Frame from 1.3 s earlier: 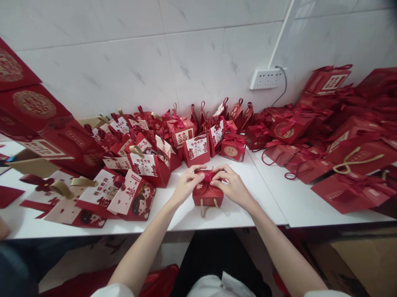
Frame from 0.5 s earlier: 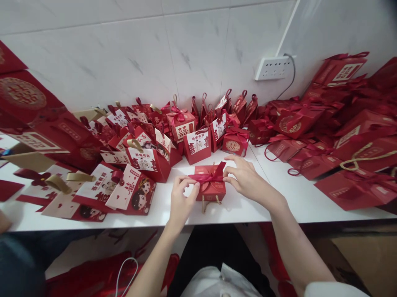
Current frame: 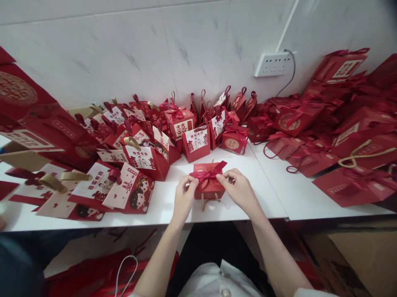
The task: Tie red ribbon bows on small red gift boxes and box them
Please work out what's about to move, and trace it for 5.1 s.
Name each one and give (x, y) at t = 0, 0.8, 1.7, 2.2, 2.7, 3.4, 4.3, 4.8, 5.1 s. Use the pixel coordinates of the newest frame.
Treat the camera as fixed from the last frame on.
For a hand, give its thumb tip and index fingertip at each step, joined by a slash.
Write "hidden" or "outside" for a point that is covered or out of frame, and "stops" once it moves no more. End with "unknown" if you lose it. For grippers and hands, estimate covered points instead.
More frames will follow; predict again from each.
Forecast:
left hand: (196, 180)/(197, 186) (195, 179)/(195, 184) (197, 183)/(207, 174) (196, 182)/(207, 172) (196, 179)/(195, 182) (194, 179)/(192, 184) (199, 183)/(210, 170) stops
right hand: (217, 175)/(221, 184) (207, 167)/(209, 166) (216, 156)/(219, 165) (212, 175)/(217, 184) (214, 176)/(217, 180) (223, 178)/(226, 183) (217, 158)/(221, 164) (214, 170)/(220, 180) (216, 177)/(218, 181)

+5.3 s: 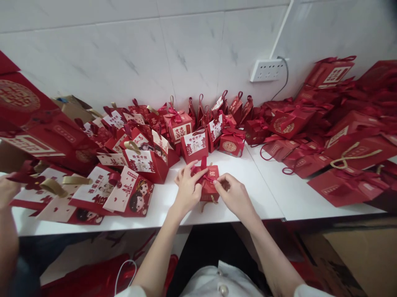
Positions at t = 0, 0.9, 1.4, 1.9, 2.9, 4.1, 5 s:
small red gift box with gold rope handles: (206, 184) (202, 183) (202, 182) (205, 184) (199, 201) stops
red satin ribbon: (207, 177) (201, 177) (202, 177) (202, 179) (200, 190) (203, 186) (198, 189)
left hand: (197, 183)/(208, 171) (189, 178)/(188, 187) (187, 178)/(187, 186) (190, 182)/(190, 191) (188, 202)/(202, 193) (190, 197)/(203, 188) (193, 198)/(197, 184)
right hand: (216, 181)/(217, 186) (215, 178)/(215, 178) (220, 177)/(222, 177) (191, 179)/(188, 173) (208, 164)/(211, 167) (204, 162)/(209, 170) (207, 191)/(212, 199)

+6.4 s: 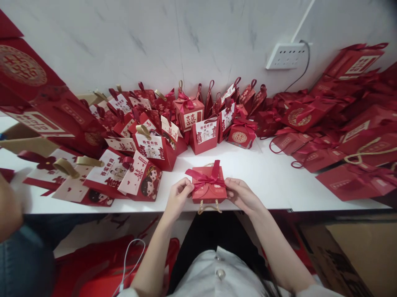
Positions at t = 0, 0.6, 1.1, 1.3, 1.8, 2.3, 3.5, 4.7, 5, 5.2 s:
small red gift box with gold rope handles: (209, 185) (209, 186) (212, 190) (211, 193) (217, 197) (226, 189) (217, 186) stops
red satin ribbon: (208, 180) (209, 180) (210, 184) (212, 186) (218, 189) (227, 182) (216, 183) (221, 187) stops
left hand: (194, 184)/(189, 192) (194, 174)/(193, 173) (197, 173)/(194, 176) (198, 175)/(193, 179) (200, 189)/(204, 179) (217, 197)/(216, 198) (207, 178)/(198, 189) (217, 187)/(220, 184) (216, 182)/(216, 177) (216, 184)/(214, 174)
right hand: (223, 180)/(229, 189) (224, 174)/(223, 175) (217, 165)/(218, 162) (208, 163)/(207, 158) (220, 162)/(215, 150) (232, 184)/(231, 174) (222, 182)/(226, 170) (214, 212)/(213, 218) (213, 212)/(212, 222) (213, 214)/(213, 224)

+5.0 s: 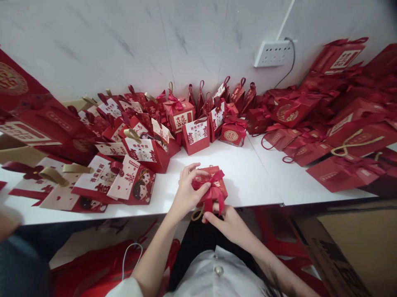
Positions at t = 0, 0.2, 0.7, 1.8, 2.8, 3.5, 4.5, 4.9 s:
left hand: (207, 182)/(208, 177) (207, 184)/(205, 174) (208, 183)/(204, 172) (206, 181)/(203, 173) (194, 177)/(192, 184) (192, 179)/(191, 187) (205, 180)/(193, 169) (211, 186)/(199, 171)
right hand: (205, 212)/(204, 222) (206, 214)/(206, 224) (204, 225)/(207, 234) (242, 217)/(236, 224) (216, 177)/(217, 182) (222, 176)/(224, 182) (209, 204)/(208, 203) (223, 193)/(235, 208)

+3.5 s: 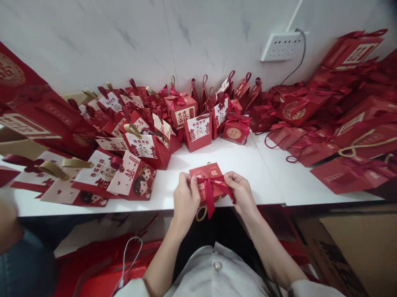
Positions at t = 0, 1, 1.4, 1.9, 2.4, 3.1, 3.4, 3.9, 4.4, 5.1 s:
small red gift box with gold rope handles: (208, 183) (208, 183) (212, 187) (211, 185) (212, 185) (210, 185) (215, 187) (215, 189) (211, 202) (207, 186)
red satin ribbon: (208, 181) (209, 181) (215, 187) (212, 186) (212, 183) (210, 183) (214, 180) (211, 174) (211, 185) (205, 176)
left hand: (193, 177)/(191, 184) (206, 178)/(193, 166) (212, 184)/(200, 168) (209, 182)/(197, 171) (196, 175)/(192, 171) (206, 199)/(199, 200) (207, 187)/(209, 188) (154, 150)/(153, 152) (171, 127)/(168, 135) (193, 176)/(192, 176)
right hand: (223, 174)/(225, 181) (209, 203)/(208, 202) (224, 192)/(235, 207) (216, 216)/(217, 235) (237, 172)/(239, 191) (232, 191)/(227, 194) (224, 160)/(227, 171) (279, 123)/(282, 136) (248, 124)/(240, 116) (215, 184)/(223, 185)

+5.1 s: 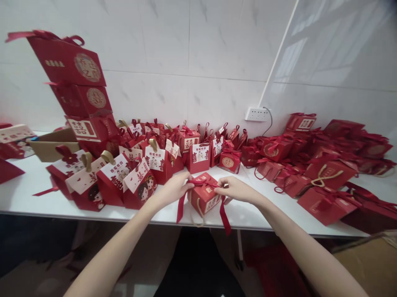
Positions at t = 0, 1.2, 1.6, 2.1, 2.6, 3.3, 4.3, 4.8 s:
small red gift box with gold rope handles: (204, 195) (203, 201) (202, 204) (204, 204) (206, 207) (205, 208) stops
red satin ribbon: (203, 185) (203, 192) (203, 196) (204, 195) (205, 190) stops
left hand: (193, 184)/(192, 185) (189, 189)/(185, 197) (189, 191)/(179, 197) (191, 194)/(181, 201) (199, 194)/(191, 200) (202, 190)/(207, 195) (204, 185)/(202, 187) (202, 193)/(204, 193)
right hand: (212, 192)/(218, 194) (219, 194)/(224, 199) (223, 201)/(230, 207) (225, 197)/(229, 206) (207, 189)/(203, 189) (206, 193)/(202, 194) (204, 193)/(200, 193) (206, 191)/(204, 191)

